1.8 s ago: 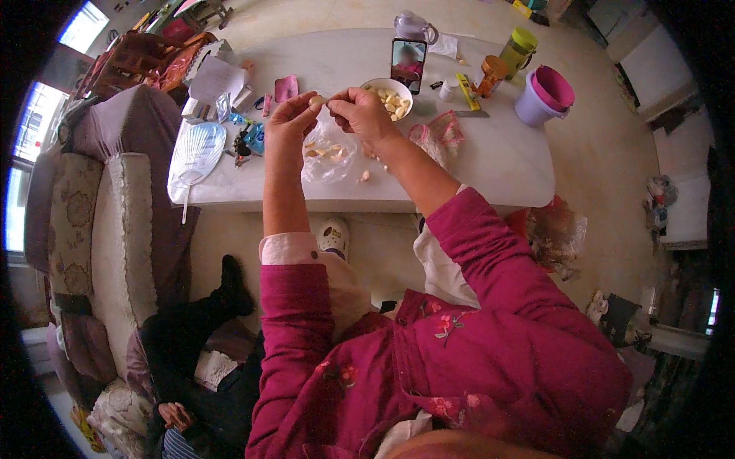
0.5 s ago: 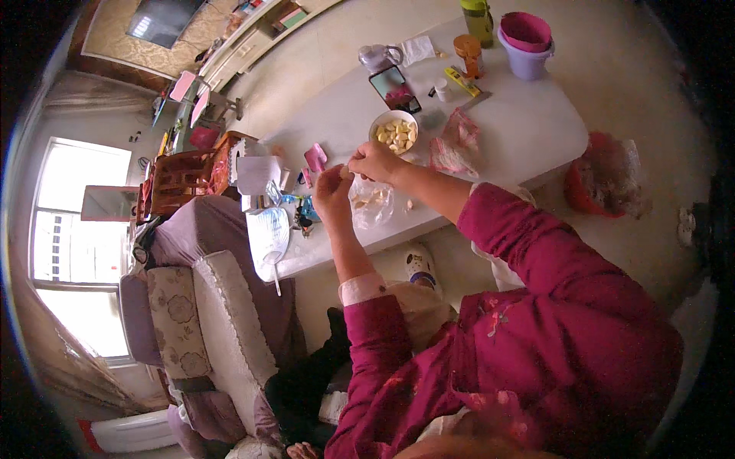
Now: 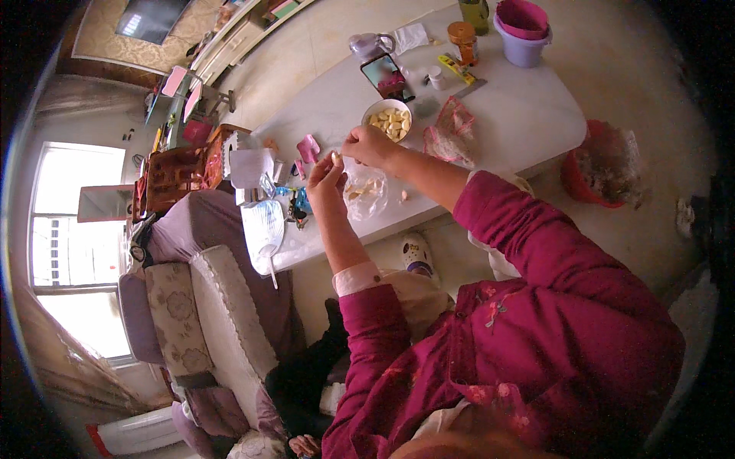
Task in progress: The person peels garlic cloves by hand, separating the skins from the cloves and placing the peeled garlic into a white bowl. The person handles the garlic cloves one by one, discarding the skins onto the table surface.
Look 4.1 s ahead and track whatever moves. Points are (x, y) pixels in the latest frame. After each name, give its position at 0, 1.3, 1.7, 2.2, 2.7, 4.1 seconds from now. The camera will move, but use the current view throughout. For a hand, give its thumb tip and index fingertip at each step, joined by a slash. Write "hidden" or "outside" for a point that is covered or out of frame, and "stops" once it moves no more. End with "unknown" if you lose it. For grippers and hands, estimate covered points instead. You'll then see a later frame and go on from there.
left hand: (336, 159)/(334, 155) (326, 162)/(335, 160) (321, 164)/(327, 156) (314, 167)/(323, 163) (327, 163)/(329, 164) (329, 166)/(330, 168)
right hand: (341, 151)/(348, 152) (337, 146)/(337, 148) (345, 127)/(346, 132) (337, 155)/(334, 159) (339, 164)/(340, 164) (339, 170)/(342, 168)

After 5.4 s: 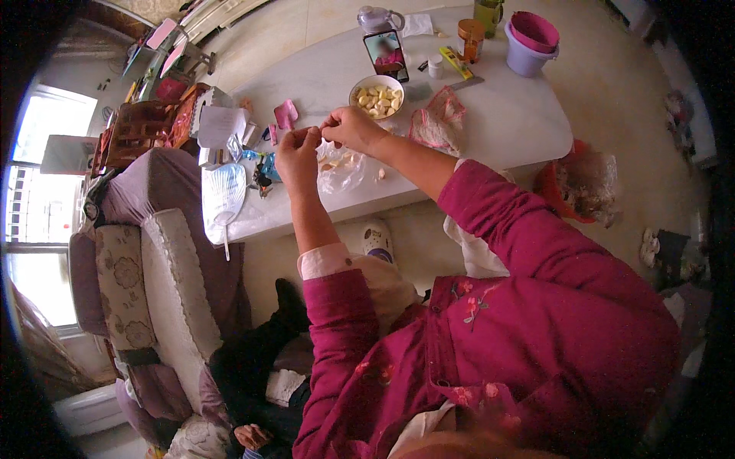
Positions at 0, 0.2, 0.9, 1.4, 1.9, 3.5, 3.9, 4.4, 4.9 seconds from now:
garlic clove: (318, 131) (317, 131) (305, 125) (316, 128) (324, 131) (326, 132) (338, 131) stops
left hand: (313, 129)/(313, 134) (313, 131)/(314, 136) (294, 129)/(298, 122) (307, 125)/(308, 124) (315, 128)/(313, 128) (318, 132)/(318, 129) (332, 130)/(331, 126) (331, 125)/(331, 123) (332, 123)/(333, 120)
right hand: (322, 133)/(325, 134) (322, 129)/(327, 131) (335, 100)/(337, 113) (324, 128)/(327, 130) (327, 131)/(332, 135) (330, 135)/(334, 134) (338, 136)/(344, 135) (338, 133)/(345, 134) (339, 131)/(348, 131)

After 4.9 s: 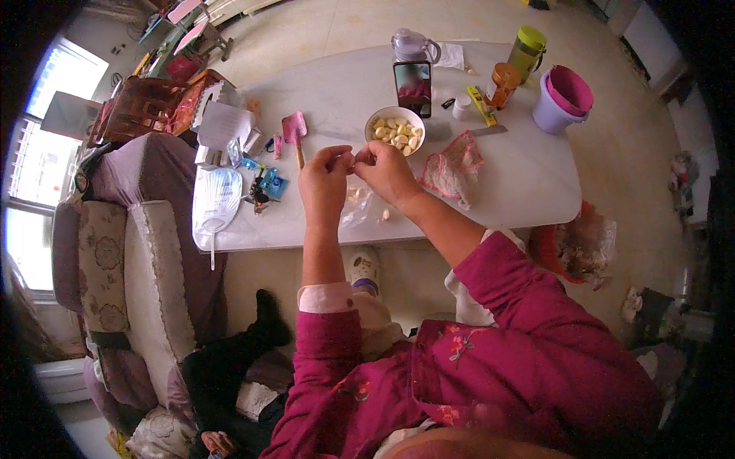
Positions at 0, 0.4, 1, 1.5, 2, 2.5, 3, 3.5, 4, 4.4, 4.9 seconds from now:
garlic clove: (351, 160) (349, 161) (344, 153) hidden hidden hidden (345, 159) (391, 120) hidden hidden hidden
left hand: (345, 155)/(346, 151) (342, 157)/(342, 152) (336, 150)/(344, 150) (340, 150)/(351, 150) (337, 151)/(347, 151) (337, 153)/(341, 158) (337, 154)/(344, 156) (303, 156)/(312, 154) (292, 158)/(300, 156) (326, 191)/(324, 187) (332, 199)/(321, 195)
right hand: (351, 164)/(360, 165) (350, 162)/(357, 167) (347, 150)/(348, 167) (350, 146)/(346, 167) (353, 143)/(345, 170) (351, 141)/(350, 172) (352, 141)/(351, 171) (385, 121)/(400, 121) (386, 129)/(398, 126) (358, 144)/(363, 142) (356, 149)/(361, 148)

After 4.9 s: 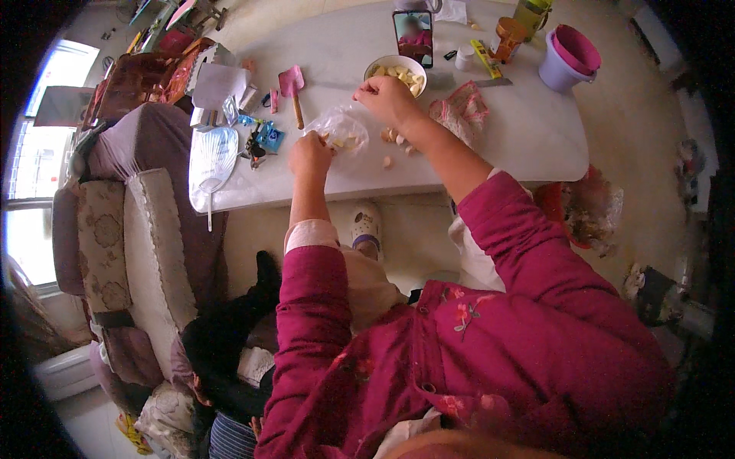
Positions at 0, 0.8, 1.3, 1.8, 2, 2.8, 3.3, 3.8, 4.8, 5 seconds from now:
garlic clove: hidden (334, 117) (337, 119) (326, 117) (326, 120) (324, 118) (315, 107) stops
left hand: (331, 149)/(320, 146) (331, 125)/(329, 117) (336, 131)/(333, 119) (328, 127)/(323, 119) (327, 128)/(321, 122) (325, 126)/(318, 119) (307, 113)/(307, 101) (313, 115)/(310, 103) stops
right hand: (356, 94)/(361, 95) (336, 119)/(339, 118) (341, 122)/(345, 125) (331, 118)/(334, 122) (328, 120)/(332, 122) (325, 121)/(333, 122) (327, 103)/(335, 109) (318, 105)/(321, 120) (320, 101)/(326, 106) (325, 94)/(329, 103)

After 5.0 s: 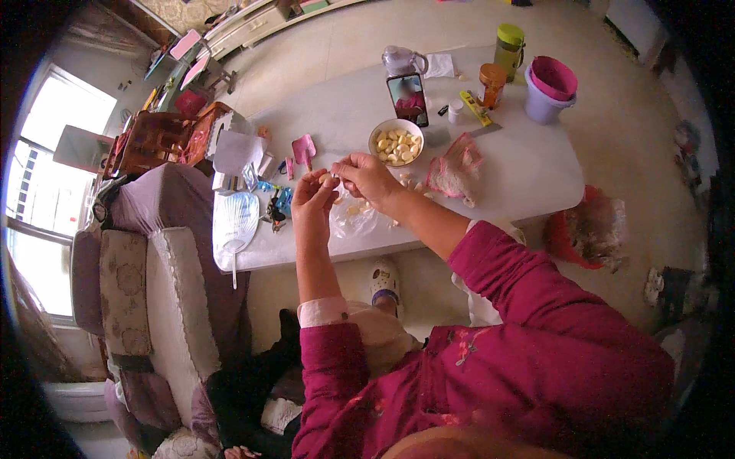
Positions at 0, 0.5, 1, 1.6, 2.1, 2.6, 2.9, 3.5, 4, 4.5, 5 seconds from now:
garlic clove: (328, 178) (322, 175) (331, 176) (335, 184) (312, 173) (325, 174) (327, 176) (331, 177) (328, 178) (334, 181) (335, 182)
left hand: (327, 181)/(323, 172) (322, 177)/(318, 169) (326, 178)/(322, 171) (334, 183)/(329, 182) (312, 180)/(312, 171) (316, 177)/(322, 172) (325, 179)/(324, 175) (325, 178)/(326, 176) (327, 180)/(328, 176) (333, 184)/(331, 182) (335, 184)/(333, 183)
right hand: (334, 164)/(338, 173) (349, 163)/(345, 164) (337, 177)/(338, 179) (341, 183)/(348, 178) (350, 158)/(350, 167) (335, 172)/(337, 175) (335, 181)/(341, 181) (336, 178)/(344, 175) (332, 178)/(338, 176) (339, 179)/(342, 176) (341, 180)/(344, 178)

